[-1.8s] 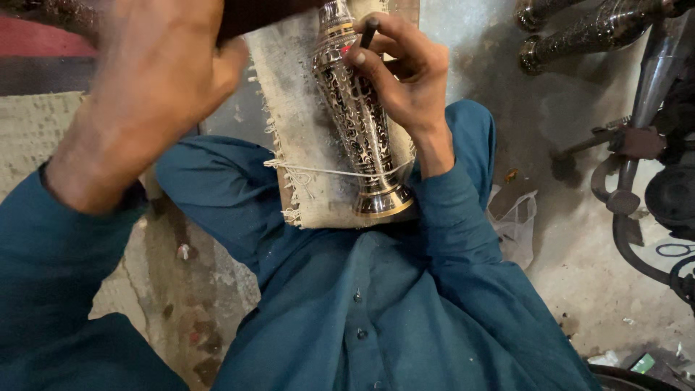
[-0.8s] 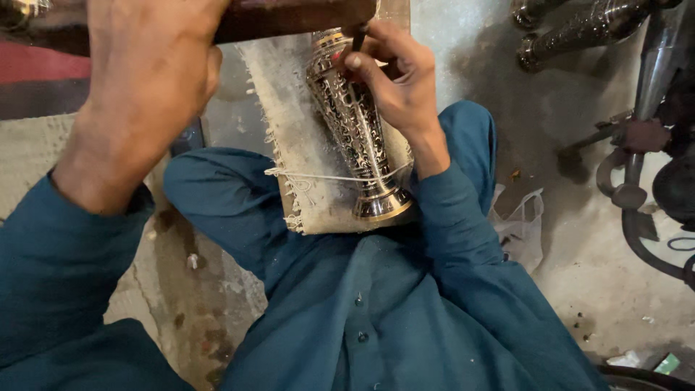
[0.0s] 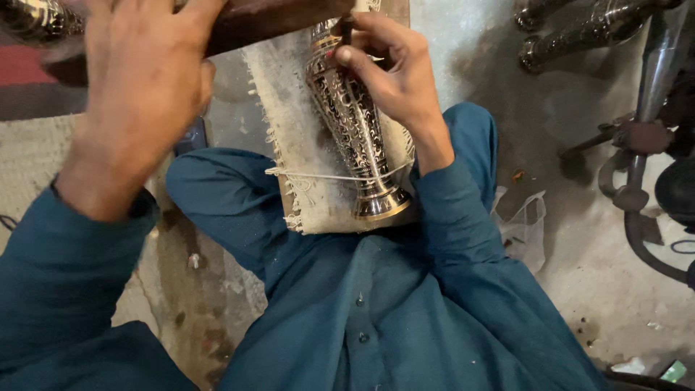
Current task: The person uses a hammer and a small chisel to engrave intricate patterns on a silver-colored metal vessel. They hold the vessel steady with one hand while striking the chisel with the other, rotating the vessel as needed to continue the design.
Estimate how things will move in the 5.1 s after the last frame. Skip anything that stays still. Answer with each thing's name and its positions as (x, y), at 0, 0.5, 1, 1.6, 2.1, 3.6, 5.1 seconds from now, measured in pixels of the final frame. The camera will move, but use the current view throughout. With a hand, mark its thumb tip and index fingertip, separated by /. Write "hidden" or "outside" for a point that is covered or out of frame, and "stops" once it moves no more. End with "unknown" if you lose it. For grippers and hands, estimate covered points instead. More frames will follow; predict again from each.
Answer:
dark wooden mallet stick: (230, 24) (205, 93) (206, 87) (231, 84) (234, 76) (232, 66) (224, 68)
small metal chisel: (346, 36) (381, 32) (339, 29) (325, 38) (318, 41) (321, 40) (318, 49)
left hand: (191, 46)/outside (268, 126)/(237, 91) (266, 134)/(237, 105) (243, 137)/(209, 91) (228, 127)/(202, 59) (212, 101)/(189, 30) (205, 108)/(188, 42)
right hand: (349, 50)/(348, 21) (377, 45)/(375, 20) (345, 42)/(335, 19) (334, 55)/(320, 29) (325, 56)/(315, 31) (330, 50)/(322, 24) (328, 56)/(316, 31)

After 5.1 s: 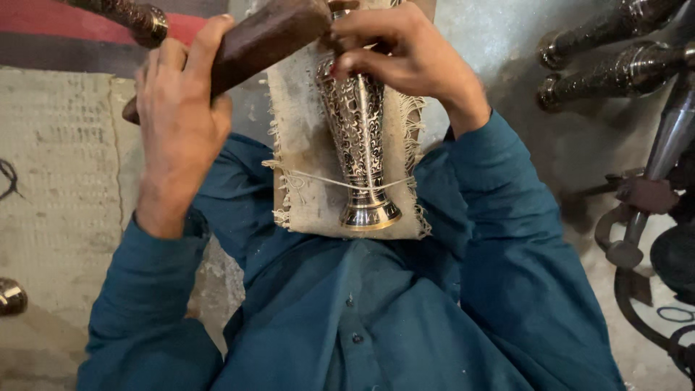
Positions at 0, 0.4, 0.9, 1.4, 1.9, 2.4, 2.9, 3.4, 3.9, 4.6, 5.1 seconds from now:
dark wooden mallet stick: (241, 54) (182, 90) (207, 80) (242, 93) (241, 75) (252, 76) (250, 78) (246, 72) (225, 61) (207, 54) (185, 76)
small metal chisel: (337, 52) (375, 44) (345, 72) (340, 72) (336, 73) (337, 72) (340, 76) (339, 76) (339, 75) (339, 67) (326, 78)
left hand: (216, 90)/(209, 23) (262, 126)/(222, 85) (260, 129)/(230, 95) (248, 136)/(220, 85) (233, 111)/(235, 57) (232, 117)/(226, 54) (224, 99)/(224, 46) (226, 94)/(219, 41) (227, 94)/(225, 37) (235, 98)/(199, 37) (221, 105)/(197, 58)
right hand: (345, 61)/(338, 34) (375, 60)/(376, 45) (348, 88)/(336, 55) (344, 89)/(336, 54) (342, 92)/(338, 65) (344, 91)/(338, 65) (341, 92)/(335, 70) (343, 91)/(335, 70) (343, 91)/(332, 71) (337, 83)/(332, 57) (334, 94)/(324, 68)

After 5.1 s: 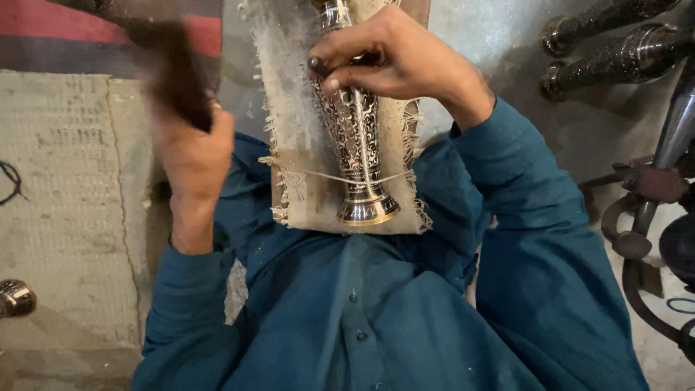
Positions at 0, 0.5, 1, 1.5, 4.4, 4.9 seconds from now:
dark wooden mallet stick: (179, 74) (179, 86) (269, 42) hidden hidden hidden
small metal chisel: (321, 72) (411, 38) (388, 54) (387, 52) (374, 47) (376, 46)
left hand: (217, 103)/(190, 55) (246, 125)/(204, 83) (250, 86)/(244, 17) (214, 13)/outside unknown
right hand: (330, 87)/(319, 61) (400, 49)/(410, 21) (380, 63)/(387, 38) (374, 62)/(382, 38) (364, 58)/(369, 32) (371, 56)/(374, 31)

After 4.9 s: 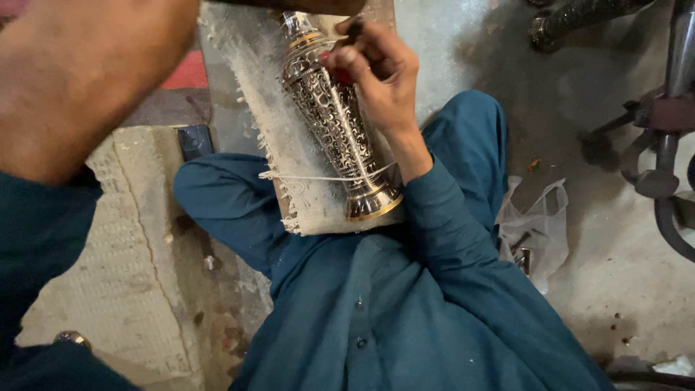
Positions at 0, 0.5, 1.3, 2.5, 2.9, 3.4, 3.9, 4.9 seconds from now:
dark wooden mallet stick: hidden (233, 53) hidden (250, 50) (252, 47) (255, 44) (239, 44) (209, 43)
small metal chisel: (350, 39) (353, 55) (358, 51) (353, 53) (353, 53) (350, 54) (347, 55) (424, 19)
right hand: (347, 50)/(345, 24) (348, 68)/(349, 33) (351, 64)/(356, 31) (348, 64)/(353, 29) (347, 64)/(353, 28) (346, 66)/(347, 34) (342, 67)/(344, 39) (411, 15)/outside

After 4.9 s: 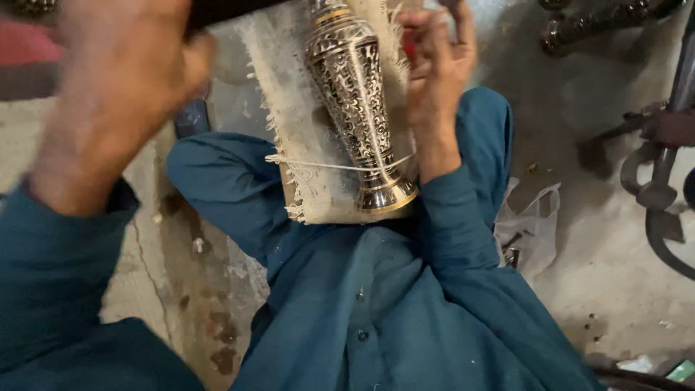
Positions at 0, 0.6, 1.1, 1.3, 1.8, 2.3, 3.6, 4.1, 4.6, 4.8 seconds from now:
dark wooden mallet stick: (223, 9) (264, 147) (258, 152) (258, 152) (258, 152) (277, 140) (244, 55) (236, 62) (235, 54) (235, 50)
small metal chisel: (447, 9) (448, 8) (458, 1) (499, 76) (541, 138) (412, 24) (347, 14) (359, 5) stops
left hand: (200, 46)/(192, 5) (264, 170)/(260, 125) (438, 193)/(445, 178) (440, 198)/(433, 187) (428, 207)/(436, 202) (290, 154)/(268, 123) (246, 89)/(213, 22) (251, 86)/(215, 31) unknown
right hand: (435, 4)/outside outside outside (484, 32)/(504, 37) (531, 129)/(525, 127) (408, 40)/(407, 15) (359, 25)/(354, 16) (354, 22)/(359, 1) (355, 17)/(361, 2) (359, 14)/outside

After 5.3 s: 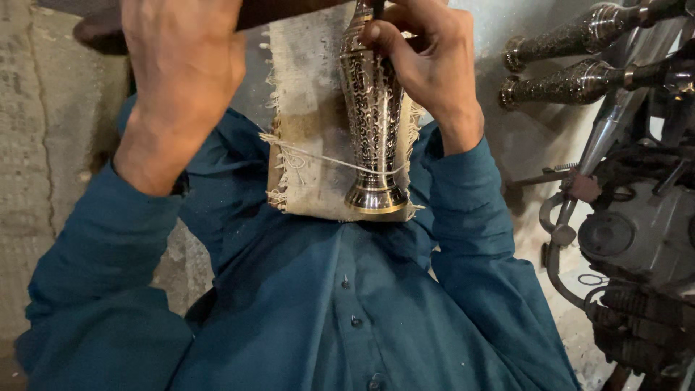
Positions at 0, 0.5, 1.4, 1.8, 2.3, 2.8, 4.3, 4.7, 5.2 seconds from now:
dark wooden mallet stick: (250, 11) (238, 4) (242, 40) (264, 21) (245, 4) (243, 7) outside (225, 19) (217, 26)
small metal chisel: (377, 13) (374, 13) (391, 25) (384, 27) (384, 23) (375, 27) (365, 28) (417, 38) (393, 28)
left hand: (225, 28)/outside (223, 29)/outside (288, 88)/(265, 30) (257, 53)/outside (189, 15)/outside (224, 30)/outside (204, 10)/outside (246, 64)/outside (268, 86)/(245, 40)
right hand: (372, 24)/(378, 13) (369, 26)/(371, 6) (385, 38)/(388, 15) (377, 42)/(381, 12) (378, 34)/(379, 6) (370, 36)/(378, 11) (364, 40)/(367, 12) (425, 33)/outside (384, 35)/(392, 11)

